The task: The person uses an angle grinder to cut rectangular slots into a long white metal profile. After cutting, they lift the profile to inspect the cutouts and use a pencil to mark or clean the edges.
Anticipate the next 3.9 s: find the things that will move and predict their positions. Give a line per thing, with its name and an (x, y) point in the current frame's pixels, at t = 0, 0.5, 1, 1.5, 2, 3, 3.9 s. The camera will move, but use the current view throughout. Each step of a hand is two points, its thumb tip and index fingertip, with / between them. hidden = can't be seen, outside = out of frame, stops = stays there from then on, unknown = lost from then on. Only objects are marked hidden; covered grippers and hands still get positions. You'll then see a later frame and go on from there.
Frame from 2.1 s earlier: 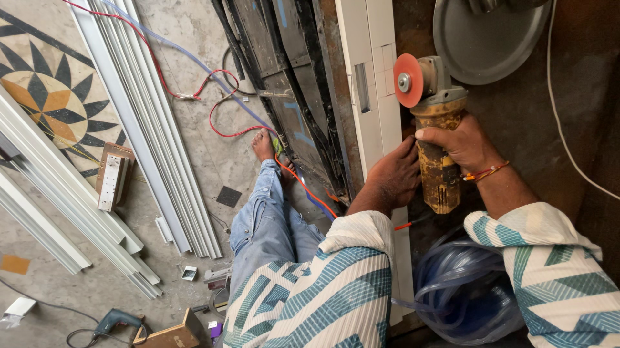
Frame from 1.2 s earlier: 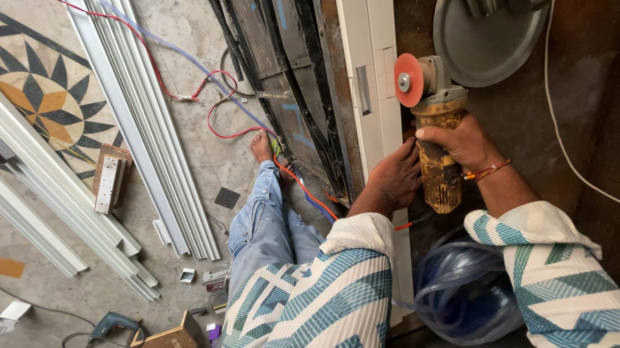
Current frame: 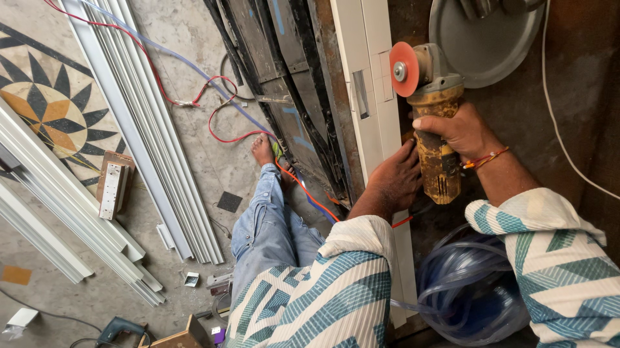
yellow angle grinder with red disc: (435, 118) (434, 116) (441, 112) (444, 135) (431, 141) stops
right hand: (421, 124)/(420, 116) (421, 120)/(421, 111) (429, 116)/(423, 101) (431, 139)/(422, 124) (419, 144)/(415, 131) stops

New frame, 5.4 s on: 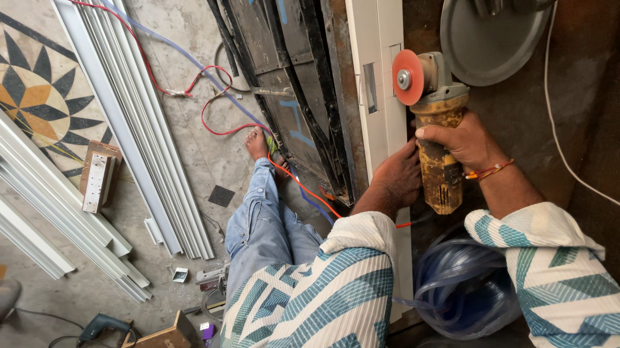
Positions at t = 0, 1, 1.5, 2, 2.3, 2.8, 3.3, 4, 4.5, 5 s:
yellow angle grinder with red disc: (439, 128) (438, 118) (435, 116) (472, 143) (481, 211) (437, 239) (492, 279) (438, 240) (323, 324) outside
pair of long white slotted metal profiles: (385, 126) (385, 125) (383, 125) (383, 119) (389, 113) (389, 113) (389, 113) (389, 113) (389, 113) (388, 97)
left hand: (419, 190)/(424, 167) (420, 189)/(427, 167) (419, 190)/(426, 167) (423, 185)/(440, 160) (449, 242)/(457, 209) outside outside/(416, 320) outside/(420, 301) (230, 221)/(250, 191) (391, 202)/(416, 192)
right hand: (423, 132)/(422, 120) (422, 123)/(422, 113) (420, 120)/(420, 112) (469, 147)/(459, 121) (506, 219)/(501, 184) (456, 242)/(431, 224) outside/(539, 322) (420, 336)/(465, 274) outside outside

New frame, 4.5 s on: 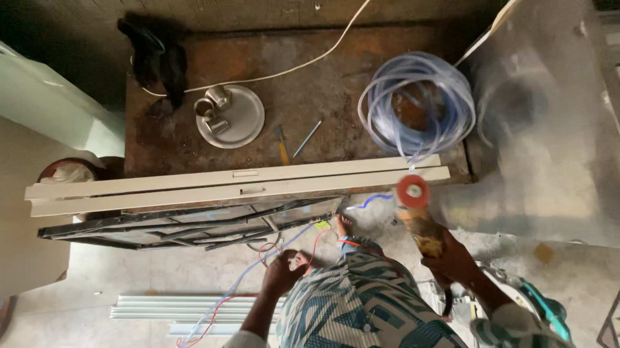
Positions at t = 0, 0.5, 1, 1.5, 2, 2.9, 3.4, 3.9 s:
yellow angle grinder with red disc: (420, 220) (478, 244) (477, 220) (467, 224) (412, 206) (350, 136) (350, 143) (350, 143)
pair of long white slotted metal profiles: (249, 184) (251, 178) (249, 181) (212, 221) (164, 302) outside outside outside
left hand: (310, 264)/(300, 249) (322, 168)/(320, 151) (315, 197)/(318, 158) (283, 222)/(286, 184) (219, 274)/(193, 238) outside outside outside
right hand: (419, 260)/(428, 226) (462, 271)/(470, 236) (470, 248)/(475, 221) (461, 250)/(466, 223) (411, 234)/(412, 202) (345, 166)/(341, 128) (330, 330)/(294, 330) outside

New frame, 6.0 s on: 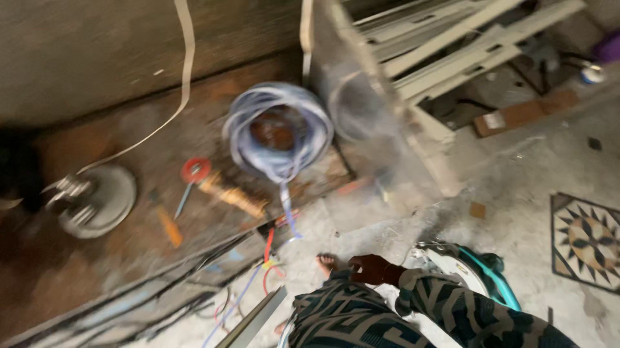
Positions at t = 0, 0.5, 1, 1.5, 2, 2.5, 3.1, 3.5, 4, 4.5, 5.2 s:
light blue pencil: (183, 200) (183, 200) (183, 200) (183, 200) (168, 185) (171, 203) outside outside outside outside outside
right hand: (344, 279)/(344, 264) (424, 250)/(428, 253) (372, 251)/(372, 256) (221, 256)/(215, 255) (136, 229)/(137, 212) (153, 229)/(165, 228) outside outside outside outside outside

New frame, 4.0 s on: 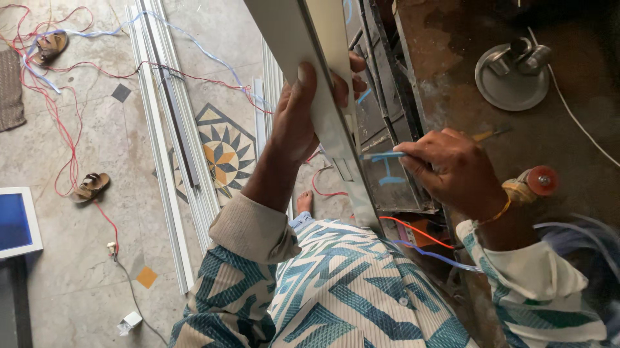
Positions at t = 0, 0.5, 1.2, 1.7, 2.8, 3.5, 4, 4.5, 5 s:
pair of long white slotted metal profiles: (334, 135) (342, 137) (351, 149) (358, 150) (356, 154) (342, 141) (335, 132) (344, 137) (345, 152)
light blue pencil: (387, 156) (371, 187) (367, 185) (366, 183) (388, 178) (376, 157) (369, 160) (367, 177) (360, 184)
left hand: (302, 65)/(340, 99) (331, 51)/(342, 81) (352, 59)/(351, 89) (364, 64)/(361, 93) (352, 57)/(353, 88) (342, 15)/(339, 44) (334, 18)/(334, 56) (339, 21)/(341, 52) (359, 55)/(349, 86)
right hand: (402, 160)/(400, 150) (380, 204)/(366, 197) (382, 198)/(369, 192) (379, 198)/(369, 191) (372, 194)/(373, 181) (356, 183)/(370, 150) (355, 182)/(357, 155) (377, 190)/(369, 171) (371, 198)/(363, 179)

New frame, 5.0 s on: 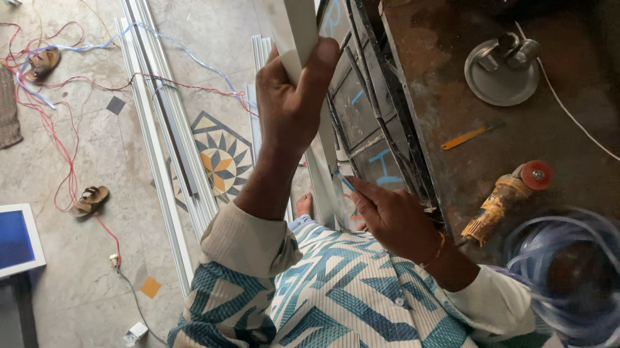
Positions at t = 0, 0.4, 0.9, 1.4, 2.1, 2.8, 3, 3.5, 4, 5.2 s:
pair of long white slotted metal profiles: (320, 150) (321, 155) (326, 159) (318, 159) (315, 163) (297, 143) (295, 142) (304, 132) (314, 131) (234, 165)
light blue pencil: (348, 184) (347, 184) (349, 185) (353, 193) (341, 191) (364, 210) (359, 201) (356, 164) (340, 170) (354, 192)
left hand: (325, 51)/(322, 84) (326, 65)/(330, 74) (333, 80)/(333, 90) (325, 75)/(326, 89) (314, 81)/(318, 86) (280, 98)/(302, 109) (215, 100)/(274, 124) (241, 88)/(289, 112) (290, 92)/(321, 78) (169, 155)/(209, 140)
right hand: (355, 196)/(347, 178) (353, 196)/(347, 181) (353, 198)/(350, 182) (361, 204)/(354, 187) (345, 202)/(342, 187) (370, 220)/(364, 208) (364, 210)/(355, 194) (328, 176)/(336, 165) (323, 172)/(328, 161) (355, 197)/(351, 188)

